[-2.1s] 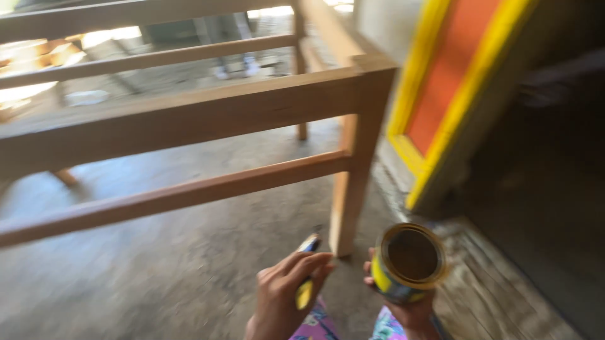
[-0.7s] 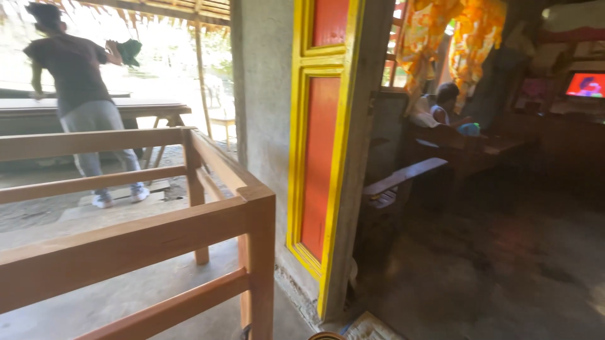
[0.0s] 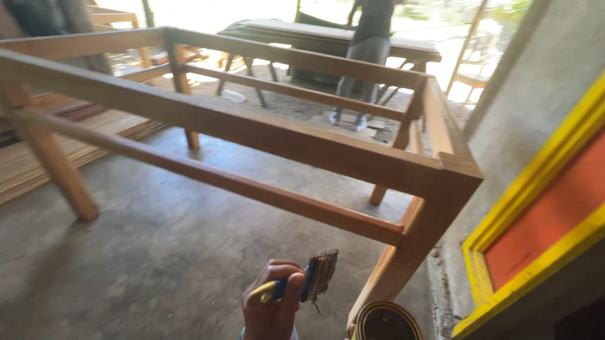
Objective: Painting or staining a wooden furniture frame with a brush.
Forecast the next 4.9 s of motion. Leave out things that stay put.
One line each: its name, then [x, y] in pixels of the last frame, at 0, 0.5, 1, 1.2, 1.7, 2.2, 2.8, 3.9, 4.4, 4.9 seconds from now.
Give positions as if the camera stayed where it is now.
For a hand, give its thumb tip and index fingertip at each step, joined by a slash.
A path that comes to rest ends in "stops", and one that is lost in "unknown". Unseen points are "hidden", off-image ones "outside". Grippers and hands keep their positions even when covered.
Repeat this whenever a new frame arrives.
paintbrush with blue and yellow handle: [301, 283] [256, 279] [306, 267] [314, 271] [327, 280] [345, 290] [327, 286] [294, 285] [243, 266] [222, 272]
open green and yellow can of wood stain: hidden [332, 304] [319, 309] [321, 313] [334, 322] [344, 327] [336, 323] [328, 309] [305, 300] [285, 299]
left hand: [299, 276]/[300, 274] [235, 266]/[243, 273] [319, 236]/[307, 251] [328, 244]/[314, 260] [344, 275]/[328, 282] [364, 286]/[345, 289] [344, 270]/[332, 278] [288, 271]/[292, 280] [213, 250]/[227, 260] [190, 251]/[200, 259]

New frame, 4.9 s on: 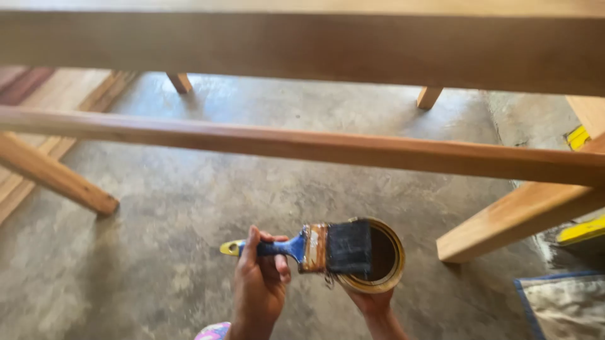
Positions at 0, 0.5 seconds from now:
paintbrush with blue and yellow handle: [297, 248] [217, 177]
open green and yellow can of wood stain: [372, 257] [317, 228]
left hand: [247, 231]/[264, 238] [166, 180]/[182, 181]
right hand: [388, 252]/[358, 237] [341, 228]/[305, 207]

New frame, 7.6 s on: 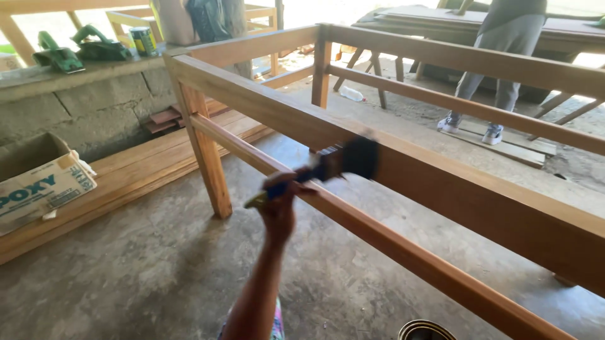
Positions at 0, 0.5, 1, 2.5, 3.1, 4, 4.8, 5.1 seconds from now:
paintbrush with blue and yellow handle: [314, 172] [320, 188] [235, 127] [119, 119] [217, 185] [244, 203] [255, 205] [255, 208]
open green and yellow can of wood stain: hidden hidden hidden [307, 259] [278, 261] [287, 268] [292, 260] [290, 263]
left hand: [291, 185]/[288, 176] [313, 220]/[307, 201] [219, 132]/[221, 125] [104, 118]/[104, 114] [224, 184]/[223, 182] [250, 207]/[241, 203] [257, 208]/[254, 202] [255, 214]/[255, 207]

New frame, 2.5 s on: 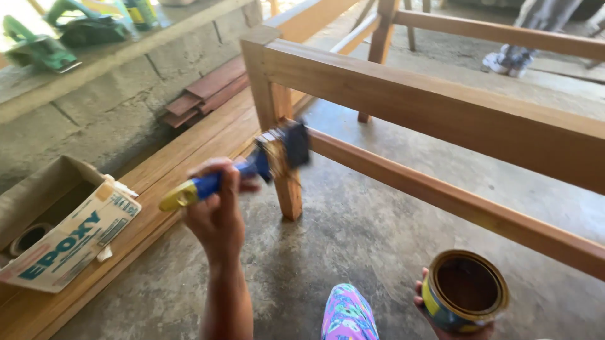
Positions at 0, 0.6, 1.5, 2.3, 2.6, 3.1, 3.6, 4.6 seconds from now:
paintbrush with blue and yellow handle: [248, 168] [430, 258] [454, 271] [452, 263] [440, 261] [424, 269] [434, 279] [435, 271]
open green and yellow can of wood stain: [463, 291] [425, 295] [434, 300] [454, 298] [442, 296] [436, 282] [427, 294] [427, 282]
left hand: [230, 171]/[225, 163] [441, 257]/[434, 252] [466, 277]/[450, 271] [461, 270]/[447, 257] [446, 271]/[434, 257] [436, 272]/[427, 262] [444, 283]/[435, 269] [442, 278]/[439, 267]
right hand: [493, 301]/[446, 264] [467, 293]/[424, 266] [463, 292]/[423, 272] [435, 277]/[429, 259] [440, 273]/[421, 253] [455, 274]/[418, 254] [457, 279]/[414, 256] [464, 282]/[426, 260]

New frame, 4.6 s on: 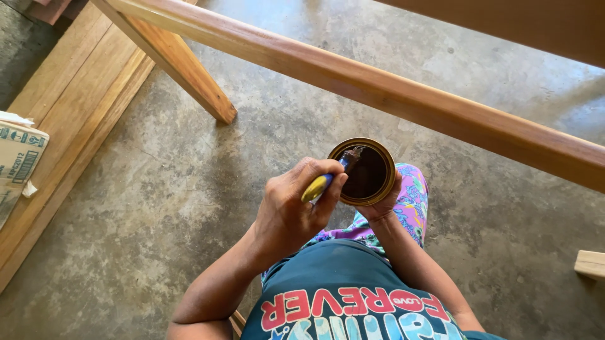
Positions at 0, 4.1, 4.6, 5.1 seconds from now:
paintbrush with blue and yellow handle: [334, 172] outside outside outside
open green and yellow can of wood stain: [363, 172] hidden hidden [378, 178]
left hand: [343, 179]/[337, 167] outside outside/[2, 3] outside

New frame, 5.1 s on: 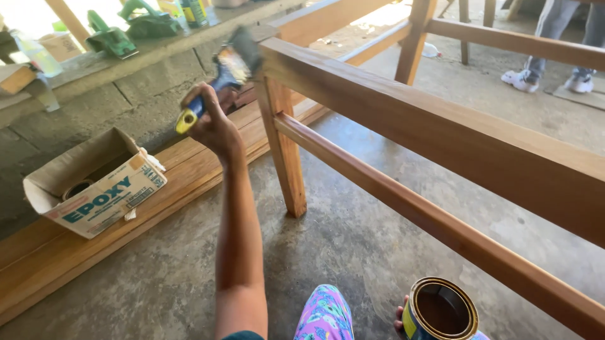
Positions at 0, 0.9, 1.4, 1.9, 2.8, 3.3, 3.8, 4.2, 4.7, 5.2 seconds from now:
paintbrush with blue and yellow handle: [217, 83] [259, 161] [266, 206] [324, 241] outside outside outside outside outside outside
open green and yellow can of wood stain: [440, 311] [436, 326] outside outside hidden hidden hidden hidden hidden outside
left hand: [208, 90]/[204, 85] [263, 175]/[260, 172] [269, 208]/[263, 203] [292, 231]/[300, 224] outside outside outside outside outside outside
right hand: [428, 320]/[408, 310] [466, 331]/[426, 298] outside/[482, 336] outside unknown

